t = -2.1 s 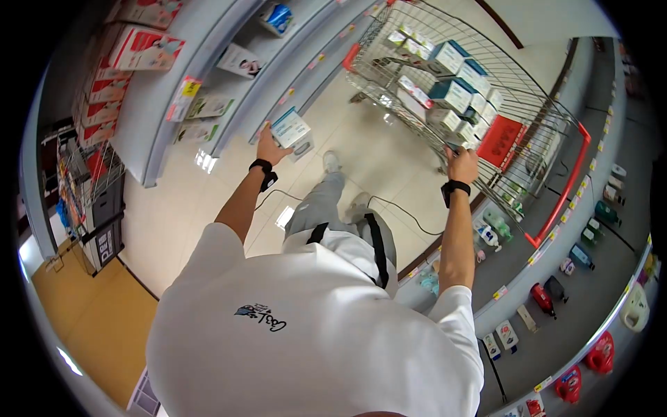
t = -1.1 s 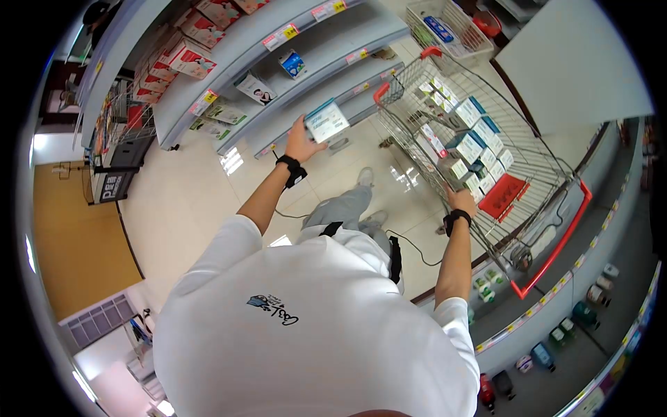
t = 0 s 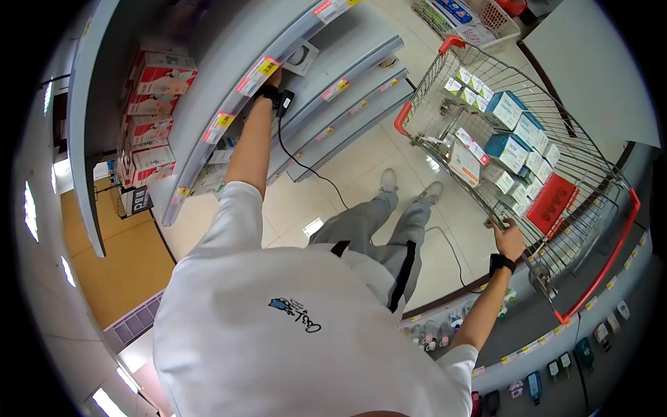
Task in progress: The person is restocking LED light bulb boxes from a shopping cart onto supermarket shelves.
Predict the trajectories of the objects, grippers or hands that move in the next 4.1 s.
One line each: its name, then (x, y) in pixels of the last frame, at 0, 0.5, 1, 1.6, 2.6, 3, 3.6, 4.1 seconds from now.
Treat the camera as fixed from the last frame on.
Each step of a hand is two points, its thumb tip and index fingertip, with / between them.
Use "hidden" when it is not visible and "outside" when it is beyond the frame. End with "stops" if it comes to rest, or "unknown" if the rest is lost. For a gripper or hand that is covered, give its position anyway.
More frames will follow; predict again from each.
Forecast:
blue and white 30W LED bulb box: (297, 57) (290, 48) (294, 38) (288, 29) (295, 29) (293, 28) (284, 26) (270, 33)
wire shopping cart with red handle: (516, 172) (495, 160) (501, 159) (502, 158) stops
left hand: (282, 61)/(267, 55) (294, 48)/(270, 49) (304, 31)/(276, 58) (278, 36)/(268, 42) (304, 17)/(275, 44) (294, 21)/(267, 41) (284, 24)/(269, 36) (281, 28)/(254, 51)
right hand: (496, 222)/(509, 223) (504, 218)/(517, 216) stops

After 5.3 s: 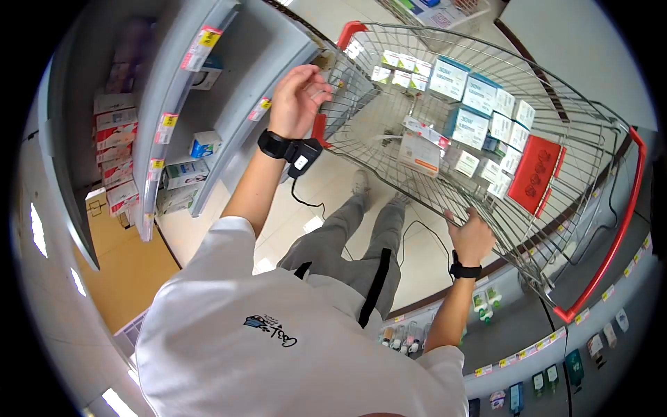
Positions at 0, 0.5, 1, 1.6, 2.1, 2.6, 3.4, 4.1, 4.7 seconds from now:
blue and white 30W LED bulb box: (468, 127) (468, 127) (473, 127) (471, 122) (459, 121) (344, 99) (352, 126) (244, 112) (224, 104)
wire shopping cart with red handle: (474, 146) (490, 162) (499, 163) (495, 161) (488, 159) (472, 145) (470, 144) (465, 149) (460, 145)
left hand: (307, 69)/(318, 67) (468, 110)/(461, 104) (473, 135)/(466, 107) (458, 131)/(463, 108) (447, 113)/(441, 110) (311, 97)/(303, 101) (335, 120)/(325, 99) (228, 115)/(207, 108) (216, 100)/(191, 102)

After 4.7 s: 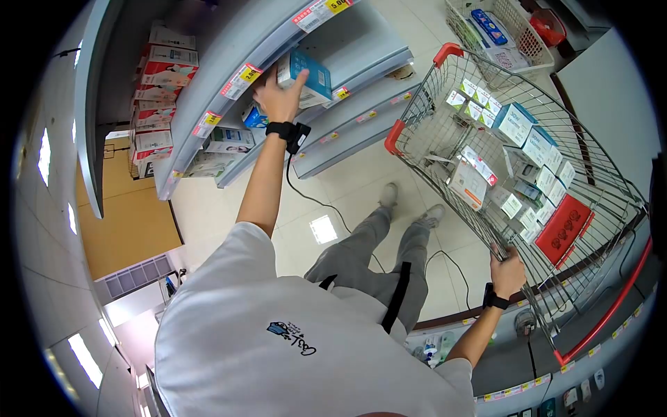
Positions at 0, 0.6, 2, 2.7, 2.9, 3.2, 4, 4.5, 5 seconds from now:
blue and white 30W LED bulb box: (305, 80) (292, 71) (287, 70) stops
blue and white 30W LED bulb box: (514, 124) (514, 124) (514, 124) (514, 121) (510, 120) (514, 120) (437, 94) (342, 60) (344, 48)
wire shopping cart with red handle: (516, 190) (517, 190) (545, 206) (545, 200) (544, 201) (544, 202) (542, 197) (536, 196) (536, 198)
left hand: (303, 73)/(272, 65) (290, 60)/(255, 57) (534, 146)/(524, 121) (522, 139)/(510, 118) (519, 140)/(507, 117) (521, 142)/(508, 117) (435, 113)/(408, 86) (346, 68)/(317, 57) (335, 35)/(307, 28)

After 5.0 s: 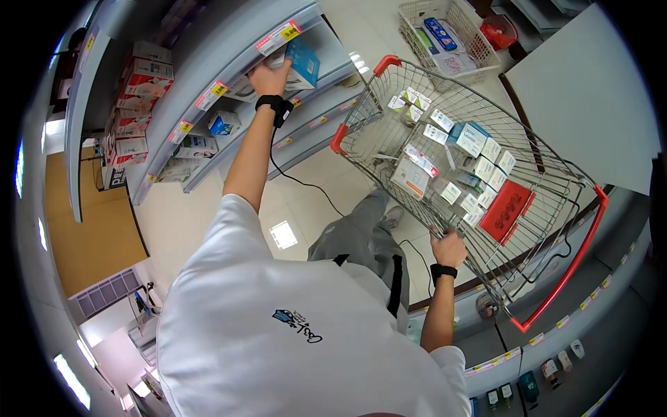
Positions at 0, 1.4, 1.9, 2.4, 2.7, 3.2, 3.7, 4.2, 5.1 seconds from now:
blue and white 30W LED bulb box: (296, 66) (281, 36) (288, 36) (288, 36) (288, 36) (288, 36) (288, 36) (288, 36) hidden
blue and white 30W LED bulb box: (468, 139) (468, 139) (468, 139) (468, 139) (473, 135) (471, 136) (424, 113) (299, 71) (288, 51)
wire shopping cart with red handle: (469, 182) (455, 174) (468, 179) (478, 186) (479, 183) (479, 182) (479, 190) (470, 183) (467, 180)
left hand: (289, 55)/(267, 48) (294, 33)/(266, 27) (446, 155)/(444, 130) (472, 153)/(459, 122) (477, 154)/(464, 122) (478, 152)/(465, 120) (427, 131)/(407, 97) (306, 80)/(275, 67) (284, 25)/(264, 23)

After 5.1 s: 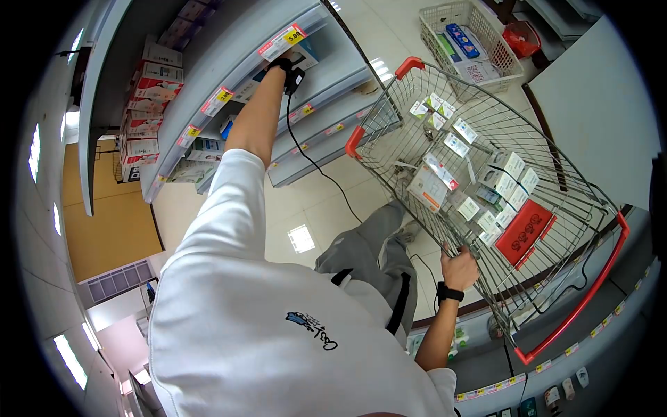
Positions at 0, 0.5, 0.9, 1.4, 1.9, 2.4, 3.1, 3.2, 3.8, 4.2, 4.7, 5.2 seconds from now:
small white bulb box with red figure: (455, 145) (455, 145) (455, 145) (455, 145) (455, 145) (455, 145) (455, 145) (455, 145) (455, 145) (451, 154) (465, 165) (385, 213)
wire shopping cart with red handle: (485, 198) (485, 197) (484, 198) (484, 201) (483, 199) (483, 196) (491, 211) (491, 214) (491, 216) (483, 204) (487, 210) (487, 218)
left hand: (295, 28)/(275, 26) (296, 26)/(276, 25) (298, 33)/(272, 30) (308, 55)/(275, 49) (302, 56)/(270, 52) (302, 53)/(265, 54) (399, 178)/(393, 171) (415, 176)/(408, 168) (461, 163)/(448, 157) (443, 157)/(443, 143) (459, 165)/(455, 155) (365, 222)/(371, 197)
right hand: (448, 241)/(461, 251) (447, 240)/(460, 250) (446, 241)/(459, 250) (445, 242)/(458, 252) (445, 242)/(458, 252) (446, 242)/(458, 251) (448, 247)/(460, 256) (447, 248)/(461, 257) (446, 262)/(458, 269) (449, 258)/(459, 267) (447, 259)/(458, 268) (440, 264)/(457, 267)

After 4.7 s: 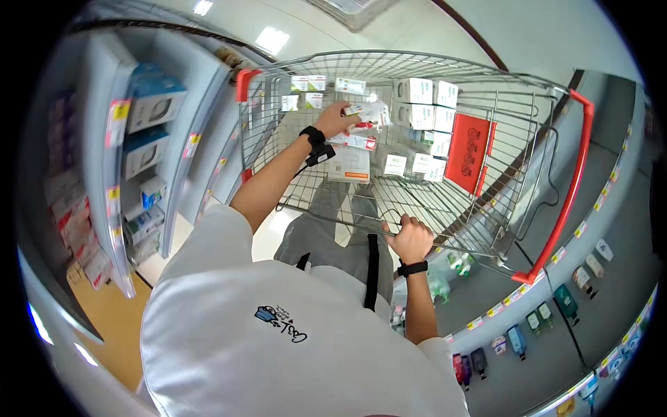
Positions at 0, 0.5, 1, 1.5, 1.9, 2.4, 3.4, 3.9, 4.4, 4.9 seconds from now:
small white bulb box with red figure: (366, 115) (279, 225) (214, 264) (186, 287) (165, 300) (157, 300) (58, 111) (78, 69) (73, 74) (77, 65)
wire shopping cart with red handle: (409, 151) (408, 164) (388, 174) (350, 199) (362, 195) (375, 190) (402, 148) (394, 147) (399, 140) (399, 140)
left hand: (358, 118)/(352, 109) (267, 244)/(259, 218) (220, 276)/(202, 257) (189, 295)/(177, 281) (169, 309)/(152, 293) (161, 312)/(142, 293) (53, 130)/(54, 121) (74, 72)/(72, 74) (69, 77)/(59, 82) (86, 61)/(70, 57)
right hand: (387, 221)/(404, 223) (383, 228)/(404, 222) (383, 226)/(402, 216) (328, 228)/(351, 213) (330, 227)/(350, 208) (340, 225)/(356, 216) (359, 207)/(365, 196) (357, 208)/(364, 204) stops

